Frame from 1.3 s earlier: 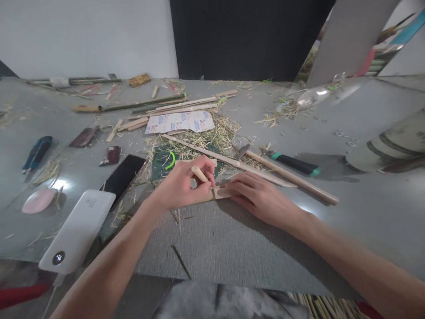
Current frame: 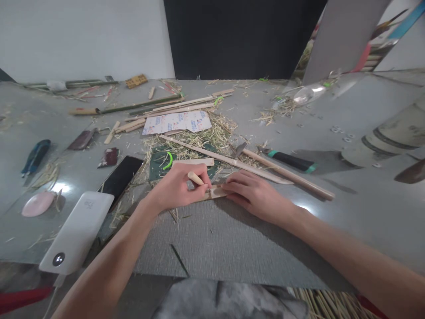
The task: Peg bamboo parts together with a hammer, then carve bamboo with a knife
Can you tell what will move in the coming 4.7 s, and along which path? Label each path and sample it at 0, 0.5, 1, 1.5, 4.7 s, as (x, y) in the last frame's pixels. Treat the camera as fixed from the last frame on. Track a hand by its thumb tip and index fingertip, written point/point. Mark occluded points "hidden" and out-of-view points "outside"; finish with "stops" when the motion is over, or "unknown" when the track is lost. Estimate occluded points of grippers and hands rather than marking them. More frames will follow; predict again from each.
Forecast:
wooden-handled hammer: (280, 169) (280, 169) (280, 169) (280, 167) (316, 142)
wide curved bamboo piece: (222, 190) (222, 190) (222, 190) (232, 188) (233, 187)
short pointed bamboo peg: (197, 180) (197, 180) (202, 180) (204, 179) (209, 175)
left hand: (205, 185)/(206, 191) (206, 186)/(205, 192) (213, 188)/(213, 193) (215, 187)/(210, 196) (217, 186)/(217, 196)
right hand: (227, 194)/(223, 193) (227, 194)/(223, 193) (227, 195)/(223, 193) (271, 168)/(273, 167) (346, 177)/(359, 188)

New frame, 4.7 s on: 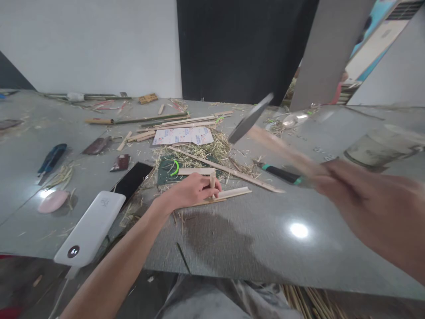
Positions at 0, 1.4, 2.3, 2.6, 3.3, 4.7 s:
wooden-handled hammer: (292, 157) (303, 142) (268, 175) stops
wide curved bamboo piece: (232, 192) (235, 191) (234, 188) (221, 190) (222, 191) (239, 198)
short pointed bamboo peg: (212, 182) (214, 182) (198, 176) (199, 180) (185, 164) hidden
left hand: (220, 191)/(219, 200) (220, 191)/(219, 202) (207, 187)/(212, 192) (206, 191)/(213, 197) (194, 170)/(198, 174) (243, 205)/(236, 203)
right hand: (310, 181)/(324, 191) (316, 174)/(327, 187) (273, 175)/(273, 172) (227, 198)/(222, 195) (224, 199)/(224, 199) (244, 199)/(242, 202)

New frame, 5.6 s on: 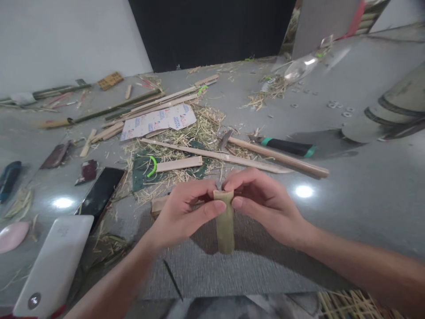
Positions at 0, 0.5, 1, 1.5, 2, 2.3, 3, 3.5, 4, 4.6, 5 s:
wide curved bamboo piece: (225, 221) (226, 229) (224, 202) (228, 192) (210, 179) (204, 181) (200, 173) (215, 176) (221, 196) (206, 191) (200, 188)
left hand: (229, 203)/(211, 213) (230, 198)/(235, 212) (231, 208)/(231, 208) (223, 199)/(220, 204) (203, 186)/(185, 168) (204, 193)/(197, 172) (184, 173)/(183, 161) (201, 176)/(196, 174) (229, 196)/(226, 209) (215, 181)/(220, 183) (208, 174)/(210, 189)
right hand: (233, 200)/(228, 193) (233, 194)/(235, 188) (240, 180)/(248, 173) (243, 195)/(248, 190) (243, 180)/(243, 182) (234, 184)/(236, 184) (234, 191)/(236, 177) (242, 182)/(244, 178) (234, 191)/(231, 176) (268, 145)/(262, 146) (272, 144)/(275, 143)

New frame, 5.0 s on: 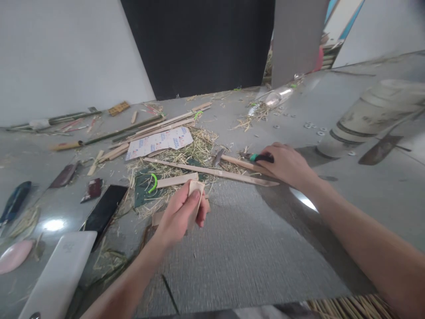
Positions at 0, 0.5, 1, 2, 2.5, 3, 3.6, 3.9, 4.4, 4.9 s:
black and teal utility knife: (268, 158) (267, 148) (258, 167) (247, 182) (240, 188) (240, 189) (241, 187) (244, 180) (243, 181) (245, 189)
wide curved bamboo piece: (195, 200) (189, 202) (187, 202) (209, 184) (205, 193) (205, 192) (208, 187) (196, 178) (150, 175) (190, 183)
bright green curved strip: (155, 183) (155, 183) (155, 183) (155, 183) (155, 183) (155, 183) (155, 183) (155, 183) (152, 178) (209, 183)
left hand: (201, 188)/(204, 202) (196, 184)/(200, 191) (196, 185)/(199, 194) (230, 186)/(216, 188) (225, 194)/(210, 202) (225, 193)/(212, 202) (228, 191)/(213, 203) (205, 185)/(199, 182) (151, 182)/(151, 185) (200, 188)/(198, 195)
right hand: (259, 160)/(262, 159) (260, 150)/(261, 147) (244, 165)/(253, 170) (237, 186)/(240, 183) (232, 194)/(237, 189) (233, 196)/(234, 189) (237, 194)/(235, 186) (240, 186)/(238, 176) (236, 182)/(238, 177) (234, 184)/(231, 175)

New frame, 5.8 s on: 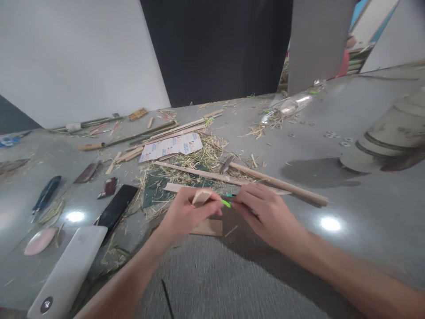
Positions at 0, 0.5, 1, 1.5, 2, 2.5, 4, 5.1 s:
wide curved bamboo piece: (201, 198) (210, 219) (211, 220) (212, 217) (213, 214) (212, 210) (209, 210) (206, 201)
bright green curved strip: (226, 203) (232, 208) (229, 211) (228, 210) (228, 212) (228, 209) (229, 204) (231, 208)
left hand: (222, 202)/(221, 212) (225, 215)/(226, 226) (224, 212)/(225, 223) (224, 212)/(225, 220) (224, 210)/(224, 219) (221, 206)/(221, 216) (223, 205)/(222, 219) (228, 207)/(223, 219)
right hand: (235, 203)/(238, 210) (241, 200)/(240, 208) (236, 209)/(240, 220) (234, 217)/(239, 227) (236, 215)/(238, 225) (235, 216)/(237, 226) (236, 210)/(238, 220) (237, 206)/(234, 214)

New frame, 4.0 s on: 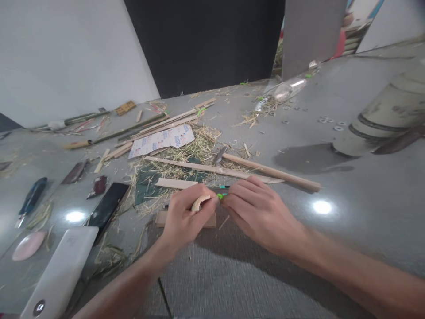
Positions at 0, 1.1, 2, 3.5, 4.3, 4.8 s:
wide curved bamboo piece: (199, 203) (197, 194) (200, 200) (208, 210) (209, 216) (211, 220)
bright green curved strip: (220, 196) (222, 200) (219, 198) (222, 199) (221, 205) hidden
left hand: (214, 197)/(213, 211) (219, 199)/(215, 212) (211, 199)/(211, 214) (220, 203)/(219, 213) (225, 208)/(224, 206) (223, 209)/(223, 212)

